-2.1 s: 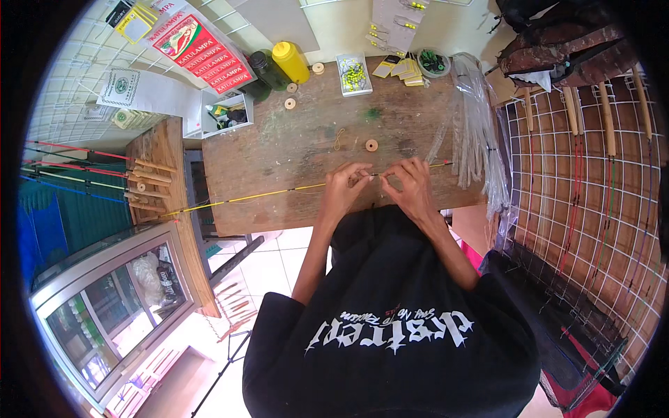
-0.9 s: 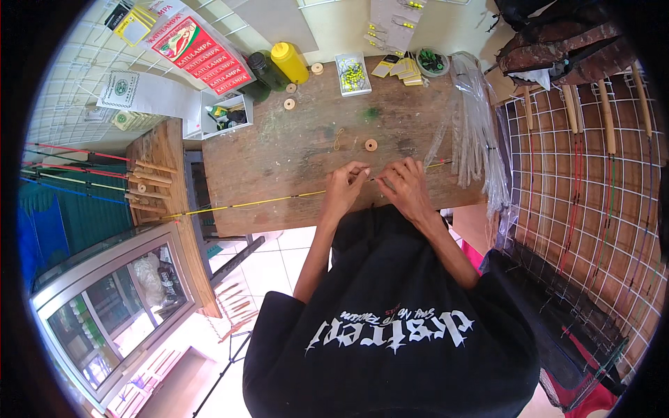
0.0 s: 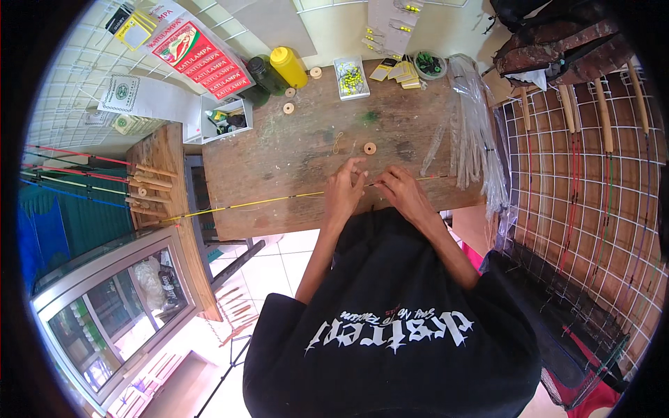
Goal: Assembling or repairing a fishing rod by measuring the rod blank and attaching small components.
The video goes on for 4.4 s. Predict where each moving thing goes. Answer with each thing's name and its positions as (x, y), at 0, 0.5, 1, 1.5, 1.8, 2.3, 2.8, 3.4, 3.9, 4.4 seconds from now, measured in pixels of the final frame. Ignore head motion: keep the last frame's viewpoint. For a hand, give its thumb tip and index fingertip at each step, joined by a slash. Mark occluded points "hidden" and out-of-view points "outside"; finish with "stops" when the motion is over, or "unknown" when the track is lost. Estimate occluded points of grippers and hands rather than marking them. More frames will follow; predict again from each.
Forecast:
left hand: (366, 174)/(364, 164) (368, 175)/(364, 176) (370, 172)/(365, 172) (372, 170)/(370, 168) (377, 173)/(372, 165) (375, 177)/(371, 176) (375, 179)/(371, 178) (370, 177)/(367, 176) (372, 178)/(368, 175) (373, 175)/(368, 170)
right hand: (380, 187)/(382, 181) (387, 184)/(387, 180) (382, 176)/(383, 172) (378, 175)/(379, 171) (382, 173)/(382, 168) (379, 176)/(378, 171) stops

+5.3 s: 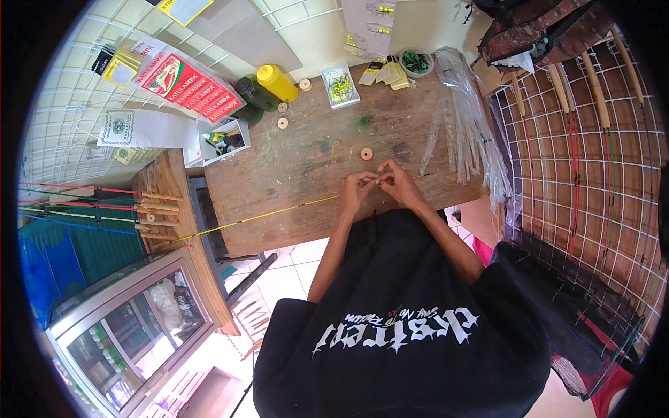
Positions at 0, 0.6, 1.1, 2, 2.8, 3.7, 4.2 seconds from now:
right hand: (381, 182)/(381, 170) (377, 182)/(383, 172) (376, 183)/(381, 174) (376, 182)/(381, 177) (376, 182)/(379, 179) (374, 189)/(372, 181) (374, 188)/(374, 186)

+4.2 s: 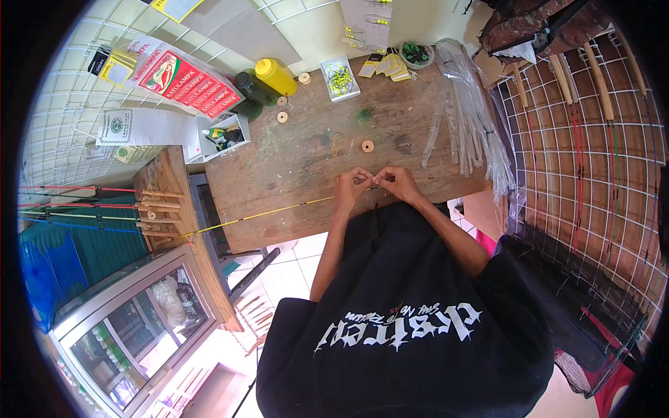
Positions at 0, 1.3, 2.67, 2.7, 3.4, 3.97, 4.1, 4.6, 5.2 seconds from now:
yellow fishing rod with wooden handle: (316, 201) (317, 202) (317, 203) (317, 202) (315, 199) (313, 198) (312, 198) (315, 192) (312, 187)
left hand: (372, 179)/(369, 177) (372, 179)/(368, 178) (363, 185)/(360, 183) (363, 185)/(359, 183) (363, 180)/(357, 179) (361, 184)/(357, 182) (360, 184)/(356, 180) (336, 179)/(331, 179) (312, 175)/(308, 176)
right hand: (376, 181)/(377, 179) (380, 183)/(383, 180) (391, 189)/(392, 182) (392, 188)/(393, 182) (430, 162)/(429, 159) (432, 154)/(433, 149) (431, 154)/(433, 148) (432, 152)/(433, 146) (422, 158)/(419, 159)

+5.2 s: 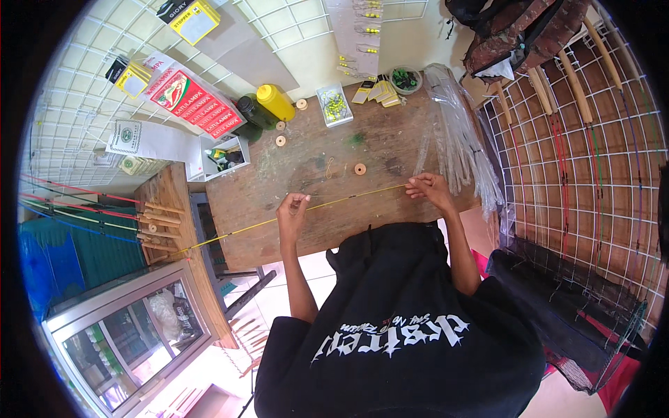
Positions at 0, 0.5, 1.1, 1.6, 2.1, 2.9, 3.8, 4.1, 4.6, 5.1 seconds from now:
yellow fishing rod with wooden handle: (307, 209) (314, 206) (314, 200) (292, 218) (283, 216) (286, 204) (288, 204) (284, 203) (285, 196) (293, 190)
left hand: (307, 196)/(304, 198) (310, 202)/(306, 204) (308, 203)/(302, 203) (328, 206)/(324, 205) (315, 208)/(311, 203) (260, 218)/(257, 214) (242, 213)/(242, 214) (242, 213)/(242, 213) (241, 218)/(239, 219) (233, 221)/(228, 222)
right hand: (411, 179)/(410, 181) (420, 166)/(419, 165) (425, 154)/(424, 152) (358, 195)/(355, 183) (340, 202)/(340, 197) (359, 179)/(359, 175) (355, 184)/(355, 177) (340, 186)/(341, 179) (343, 172)/(345, 168) (355, 162)/(356, 157)

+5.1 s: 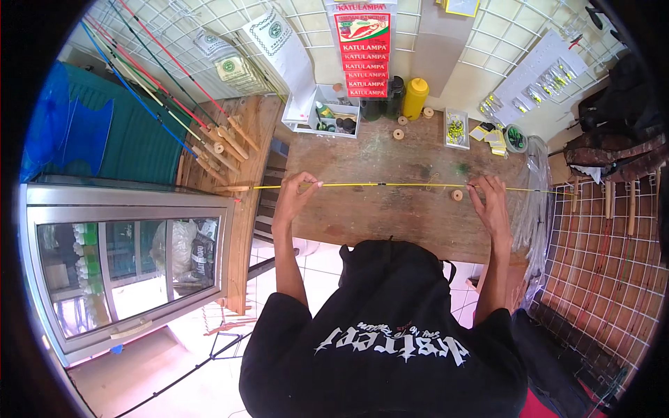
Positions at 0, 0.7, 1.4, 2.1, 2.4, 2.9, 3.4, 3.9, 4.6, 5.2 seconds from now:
yellow fishing rod with wooden handle: (402, 185) (405, 185) (407, 188) (413, 190) (413, 193) (418, 190) (428, 173) (439, 144) (487, 89) outside
left hand: (321, 185)/(312, 183) (297, 171)/(293, 174) (313, 158)/(307, 162) (301, 161)/(295, 154) (297, 151)/(295, 150) (314, 176)/(312, 172) (321, 184)/(319, 181) (315, 170)/(311, 172) (361, 155)/(365, 150) (393, 120)/(404, 121)
right hand: (472, 189)/(474, 185) (472, 189)/(477, 186) (471, 193)/(475, 190) (473, 197)/(476, 193) (473, 198)/(474, 194) (482, 197)/(484, 192) (502, 178)/(503, 173) (544, 143)/(544, 138) unknown

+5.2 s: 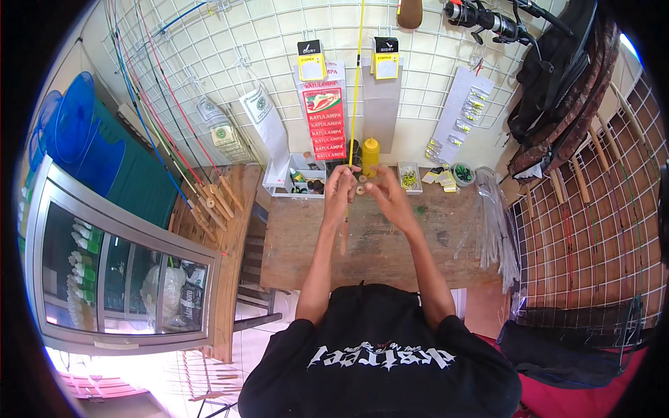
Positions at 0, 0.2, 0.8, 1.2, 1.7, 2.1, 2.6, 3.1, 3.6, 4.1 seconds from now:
yellow fishing rod with wooden handle: (359, 61) (353, 69) (334, 78) (331, 76) (343, 80) (350, 78) (362, 80) (360, 81) (371, 80) (377, 79)
left hand: (347, 170)/(357, 170) (348, 172)/(357, 172) (344, 172)/(343, 172) (341, 172)/(343, 174) (343, 170)/(343, 172) (347, 170)/(347, 170) (359, 172)/(363, 174) (359, 171)/(363, 174) (366, 169)/(364, 167) (374, 179)/(368, 170)
right hand: (370, 183)/(371, 170) (375, 192)/(373, 194) (410, 220)/(405, 226) (421, 229)/(418, 233) (409, 254)/(409, 255) (405, 263)/(407, 262) (405, 207)/(414, 184) (372, 195)/(372, 189) (372, 211)/(370, 207) (368, 222)/(364, 216)

